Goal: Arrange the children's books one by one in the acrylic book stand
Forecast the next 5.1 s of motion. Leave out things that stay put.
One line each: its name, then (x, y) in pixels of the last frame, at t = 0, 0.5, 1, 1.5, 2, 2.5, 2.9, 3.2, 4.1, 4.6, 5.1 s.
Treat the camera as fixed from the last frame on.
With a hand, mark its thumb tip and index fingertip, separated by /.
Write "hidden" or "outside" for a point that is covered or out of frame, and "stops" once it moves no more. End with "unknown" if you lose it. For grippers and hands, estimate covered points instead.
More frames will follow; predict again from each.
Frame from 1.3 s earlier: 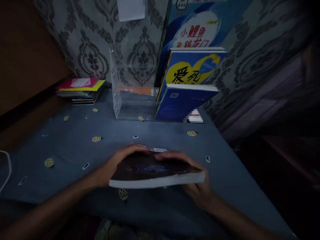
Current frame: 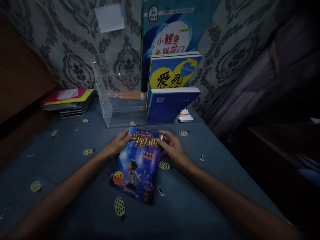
dark blue paperback with gold title: (138, 163) (127, 159) (127, 152) (128, 152) (130, 163) (137, 162) stops
left hand: (134, 133)/(137, 131) (144, 148)/(142, 142) (149, 160)/(147, 152) (150, 159)/(145, 154) (133, 145)/(129, 139) (130, 139)/(128, 138) (130, 139)/(129, 138) (130, 139)/(129, 138) (128, 139)/(131, 134) (127, 139)/(130, 133) (127, 138)/(129, 132)
right hand: (154, 138)/(156, 134) (156, 144)/(155, 148) (156, 144)/(154, 146) (155, 145)/(156, 149) (152, 151)/(150, 153) (149, 149)/(145, 139) (145, 182)/(140, 157) (146, 186)/(141, 159) (147, 189)/(142, 159) (147, 187)/(142, 158) (146, 189)/(144, 153)

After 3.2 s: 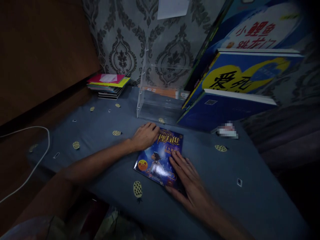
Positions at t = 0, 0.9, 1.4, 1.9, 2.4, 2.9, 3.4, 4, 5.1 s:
dark blue paperback with gold title: (161, 157) (160, 156) (159, 155) (160, 155) (163, 155) (176, 157) (200, 163) (223, 153) (230, 160)
left hand: (158, 134)/(157, 132) (156, 133)/(159, 130) (155, 133)/(158, 128) (156, 131)/(159, 127) (164, 135)/(161, 135) (173, 137)/(174, 136) (195, 141)/(191, 141) (207, 150)/(201, 145) (201, 160)/(190, 162)
right hand: (166, 184)/(170, 157) (166, 186)/(169, 157) (169, 185)/(169, 156) (167, 186)/(171, 152) (170, 185)/(175, 153) (194, 162)/(188, 148) (226, 164)/(211, 159) (254, 173)/(235, 154) (251, 177)/(241, 175)

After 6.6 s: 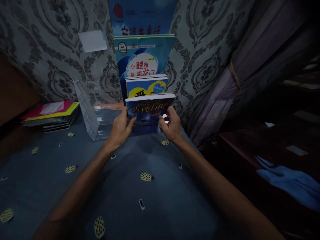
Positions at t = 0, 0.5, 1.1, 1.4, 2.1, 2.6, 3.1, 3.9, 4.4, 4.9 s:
left hand: (135, 117)/(133, 112) (134, 119)/(133, 114) (133, 122)/(129, 119) (132, 123)/(129, 121) (131, 124)/(129, 122) (131, 125)/(130, 122) (130, 124)/(131, 119) (129, 121)/(129, 111) (127, 123)/(128, 103) (123, 115)/(124, 105)
right hand: (159, 115)/(159, 112) (160, 117)/(159, 113) (160, 119)/(159, 113) (160, 119)/(160, 110) (159, 121)/(156, 114) (158, 122)/(156, 114) (157, 117)/(157, 107) (156, 115)/(159, 104) (155, 112)/(157, 100) (155, 112)/(158, 102)

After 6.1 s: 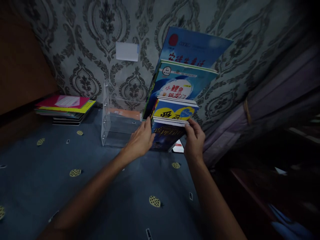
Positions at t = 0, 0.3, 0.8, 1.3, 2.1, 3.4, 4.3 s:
left hand: (153, 134)/(151, 117) (153, 132)/(150, 116) (152, 131)/(151, 116) (152, 132)/(150, 117) (152, 132)/(151, 121) (143, 125)/(146, 113) (138, 128)/(138, 131)
right hand: (185, 123)/(185, 117) (184, 119)/(178, 117) (185, 120)/(179, 118) (185, 120)/(180, 119) (187, 121)/(188, 123) (191, 123)/(189, 127) (212, 120)/(206, 129)

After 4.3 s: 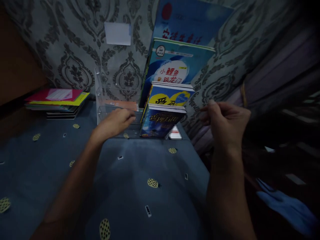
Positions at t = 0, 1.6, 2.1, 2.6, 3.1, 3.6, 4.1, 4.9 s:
thin pink booklet: (57, 95) (54, 93) (55, 93) (55, 93) (55, 98) (54, 100) (54, 120) (65, 147)
left hand: (134, 116)/(134, 119) (75, 98)/(71, 100) unknown
right hand: (207, 101)/(201, 112) (110, 179)/(116, 178) (108, 180)/(115, 177) (110, 178)/(116, 177) (111, 177)/(116, 180) (112, 175)/(115, 180) stops

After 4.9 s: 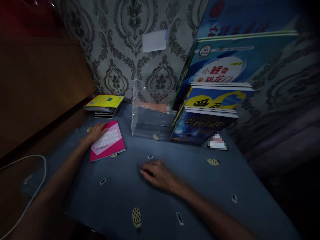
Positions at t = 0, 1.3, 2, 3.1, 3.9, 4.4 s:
thin pink booklet: (107, 141) (139, 184) (155, 182) (159, 182) (158, 184) (153, 175)
left hand: (107, 127)/(106, 123) (141, 159)/(144, 149) (164, 152)/(167, 150) (173, 165)/(185, 162) (176, 168)/(187, 167) (171, 172)/(180, 171)
right hand: (141, 171)/(146, 177) (153, 167)/(155, 175) (182, 159)/(179, 162) (195, 156)/(190, 162) (192, 163)/(188, 165) (189, 167)/(188, 176)

